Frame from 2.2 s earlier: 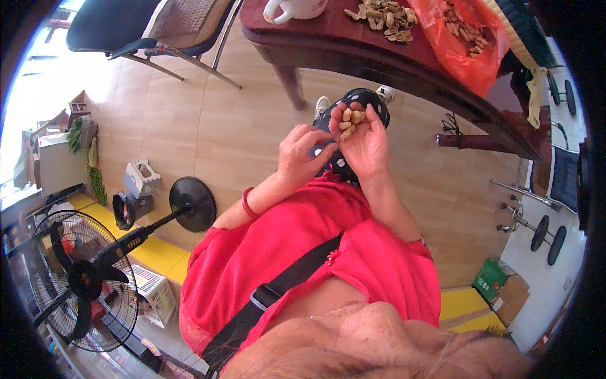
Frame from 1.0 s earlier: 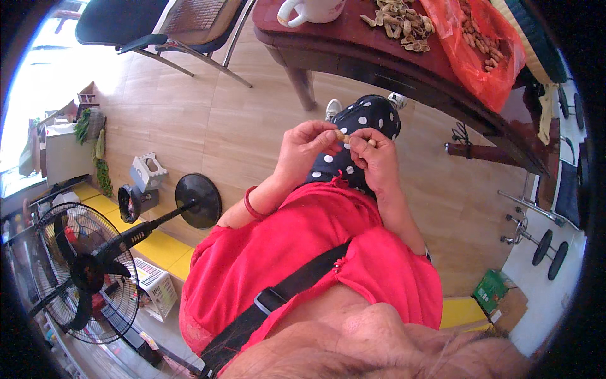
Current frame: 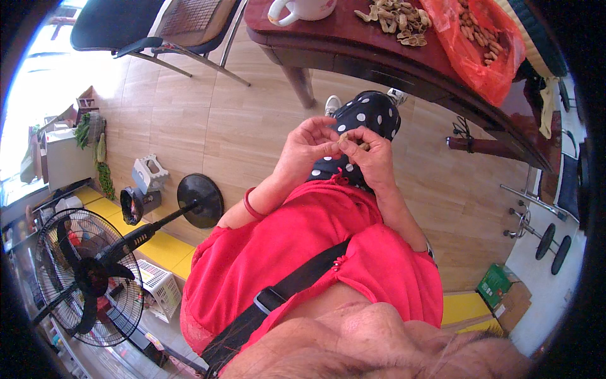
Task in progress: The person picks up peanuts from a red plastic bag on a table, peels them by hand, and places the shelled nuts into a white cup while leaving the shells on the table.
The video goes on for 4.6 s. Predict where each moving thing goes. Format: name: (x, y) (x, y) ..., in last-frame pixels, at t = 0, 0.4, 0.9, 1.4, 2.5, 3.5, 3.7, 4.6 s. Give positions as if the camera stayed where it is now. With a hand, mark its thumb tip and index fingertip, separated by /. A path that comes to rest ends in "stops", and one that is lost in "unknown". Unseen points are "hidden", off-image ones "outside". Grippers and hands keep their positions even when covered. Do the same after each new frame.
peanut in shell: (343, 139) (344, 144) (341, 138) (340, 139) (336, 137) (411, 38) hidden hidden
left hand: (337, 145)/(335, 122) (338, 150)/(339, 134) (336, 145)/(340, 134) (337, 144)/(340, 137) (330, 125)/(346, 124) (293, 96)/(321, 92) (264, 59)/(297, 48) (342, 124)/(344, 114)
right hand: (341, 144)/(342, 139) (341, 145)/(346, 149) (344, 145)/(342, 140) (339, 147)/(341, 141) (351, 150)/(347, 138) (413, 42)/(410, 38) (420, 17)/(415, 17) (386, 109)/(366, 101)

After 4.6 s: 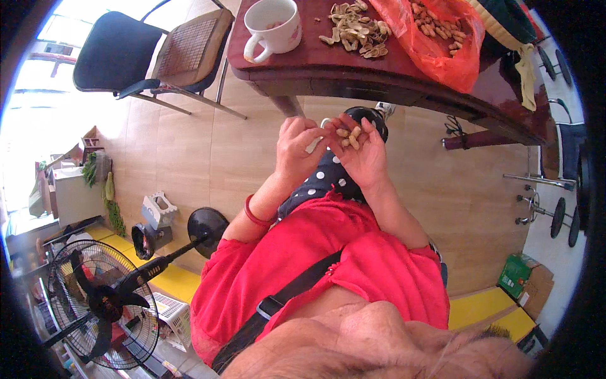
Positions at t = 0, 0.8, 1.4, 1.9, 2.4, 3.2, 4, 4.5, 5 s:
peanut in shell: (342, 133) (328, 142) (331, 144) (333, 151) (329, 152) (331, 150) (328, 145) (340, 139) (375, 10)
left hand: (326, 141)/(325, 132) (325, 143)/(328, 137) (321, 145)/(327, 139) (325, 152)/(329, 145) (323, 156)/(327, 145) (326, 154)/(328, 150) (317, 143)/(331, 136) (324, 148)/(333, 142) (281, 72)/(289, 60)
right hand: (365, 121)/(345, 116) (339, 136)/(333, 138) (331, 152)/(331, 143) (330, 156)/(335, 154) (331, 158)/(331, 153) (332, 154)/(331, 148) (336, 152)/(333, 144) (346, 139)/(343, 139) (377, 30)/(378, 26)

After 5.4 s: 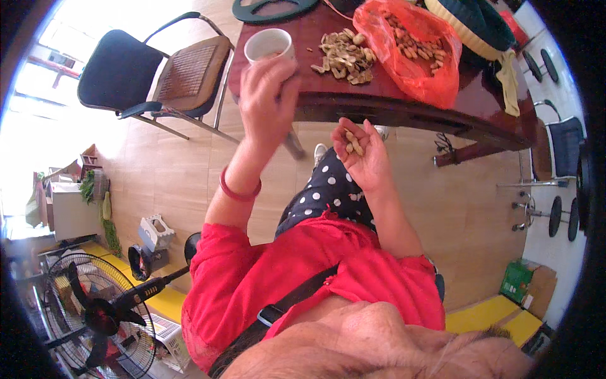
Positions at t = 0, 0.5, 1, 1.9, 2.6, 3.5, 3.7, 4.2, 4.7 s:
peanut in shell: (349, 135) (338, 155) (332, 156) (329, 161) (335, 171) (326, 173) (324, 176) (329, 169) (324, 169)
peanut in shell: (349, 148) (336, 166) (339, 169) hidden hidden hidden hidden hidden hidden
peanut in shell: (358, 148) (345, 165) (348, 169) hidden hidden hidden hidden hidden hidden
left hand: (295, 83)/(295, 69) (331, 160)/(332, 152) (327, 161)/(328, 154) (324, 163)/(328, 158) (326, 173)/(331, 166) (323, 179)/(325, 169) (324, 176)/(325, 170) (324, 171)/(327, 169) (314, 166)/(327, 163)
right hand: (368, 122)/(345, 123) (354, 137)/(328, 138) (350, 145)/(329, 146) (333, 166)/(331, 162) (331, 174)/(337, 176) (328, 178)/(328, 172) (326, 178)/(325, 176) (329, 172)/(328, 168) (331, 174)/(329, 168)

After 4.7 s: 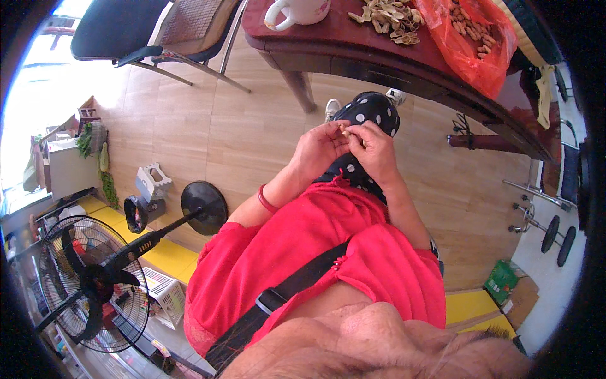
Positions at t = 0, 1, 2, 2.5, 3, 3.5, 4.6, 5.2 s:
peanut in shell: (344, 130) (359, 112) hidden hidden hidden hidden hidden hidden
peanut in shell: hidden hidden (371, 128) (366, 130) (351, 124) (352, 130) (352, 141) (349, 144)
left hand: (333, 125)/(348, 124) (338, 131)/(347, 123) outside (361, 138)/(361, 127) (341, 118)/(351, 127) (342, 124)/(354, 137) (348, 139)/(350, 138) (346, 143)/(354, 142)
right hand: (352, 137)/(350, 130) (357, 115)/(359, 106) (381, 111)/(367, 103) (385, 112)/(359, 93) (369, 125)/(355, 115) (351, 134)/(353, 126) (352, 145)/(358, 144) (351, 149)/(355, 145)

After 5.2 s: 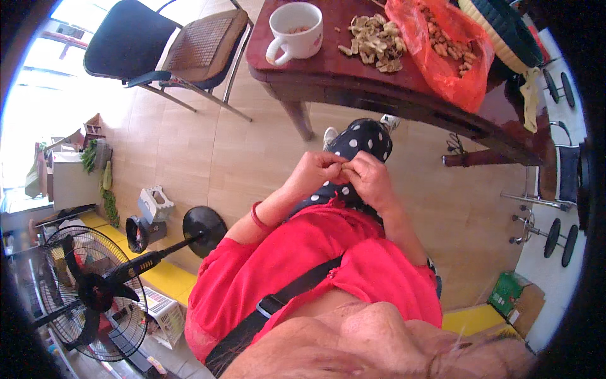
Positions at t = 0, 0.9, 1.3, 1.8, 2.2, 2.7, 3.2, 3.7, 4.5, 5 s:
peanut in shell: (343, 168) (350, 152) (347, 155) (352, 154) (368, 141) (396, 31) hidden hidden hidden hidden
peanut in shell: hidden hidden hidden hidden hidden hidden hidden (366, 155) (347, 153) (343, 154)
left hand: (340, 166)/(348, 165) (342, 148)/(350, 150) (340, 149)/(349, 147) (343, 153)/(352, 150) (343, 161)/(352, 156) (316, 146)/(325, 141) (293, 26)/(296, 7) (347, 92)/(344, 85) (346, 158)/(344, 157) (342, 158)/(337, 157)
right hand: (345, 172)/(348, 168) (350, 157)/(353, 155) (347, 159)/(349, 154) (351, 156)/(356, 153) (360, 140)/(365, 139) (398, 41)/(403, 35) (359, 147)/(357, 148) (373, 138)/(359, 141) (371, 146)/(346, 136) (344, 161)/(346, 154)

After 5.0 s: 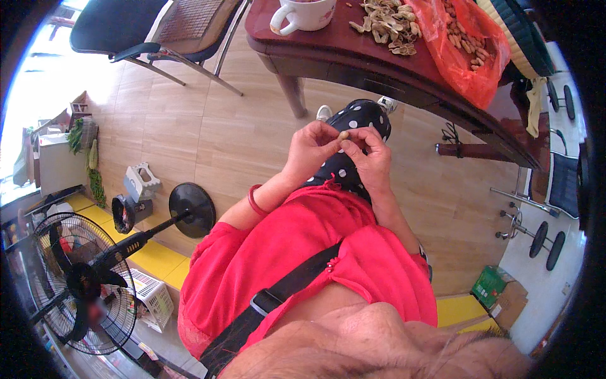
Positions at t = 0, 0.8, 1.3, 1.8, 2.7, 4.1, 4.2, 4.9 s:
peanut in shell: (344, 135) (350, 143) (344, 144) (339, 147) (336, 144) (348, 123) (353, 115) hidden
left hand: (342, 140)/(337, 138) (343, 150)/(340, 145) (339, 150)/(343, 137) (338, 150)/(340, 144) (327, 138)/(339, 136) (334, 136)/(343, 124) (332, 129)/(342, 117) (348, 89)/(362, 70)
right hand: (345, 143)/(347, 135) (347, 147)/(351, 148) (347, 149)/(345, 145) (342, 153)/(341, 147) (343, 149)/(341, 144) (349, 128)/(356, 126) (354, 119)/(362, 117) (368, 121)/(363, 109)

